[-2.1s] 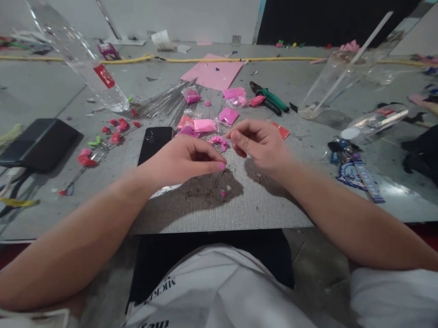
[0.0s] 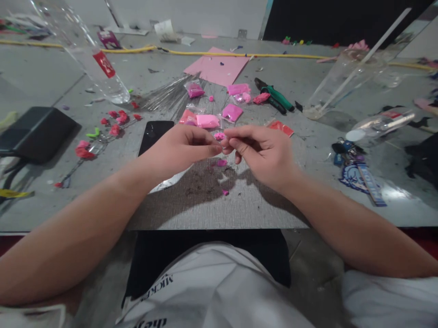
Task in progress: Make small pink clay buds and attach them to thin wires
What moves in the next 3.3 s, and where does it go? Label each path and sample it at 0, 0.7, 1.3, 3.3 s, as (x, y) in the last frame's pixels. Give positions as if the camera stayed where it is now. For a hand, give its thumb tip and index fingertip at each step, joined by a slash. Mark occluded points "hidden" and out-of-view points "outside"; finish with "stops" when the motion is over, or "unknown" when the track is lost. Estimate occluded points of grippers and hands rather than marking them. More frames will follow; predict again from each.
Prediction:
small pink clay bud on thin wire: (227, 143) (225, 145) (218, 153) (247, 123)
left hand: (225, 150)/(219, 158) (223, 150)/(221, 157) (225, 160)/(224, 162) unknown
right hand: (229, 140)/(221, 138) (229, 145)/(227, 143) (220, 160)/(216, 157) (245, 118)/(234, 137)

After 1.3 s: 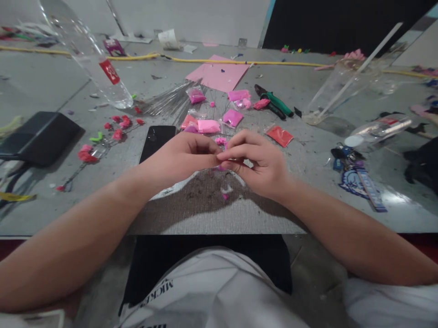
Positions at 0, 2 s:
small pink clay bud on thin wire: (219, 159) (247, 130)
right hand: (221, 165)/(218, 162) (246, 125)/(235, 142)

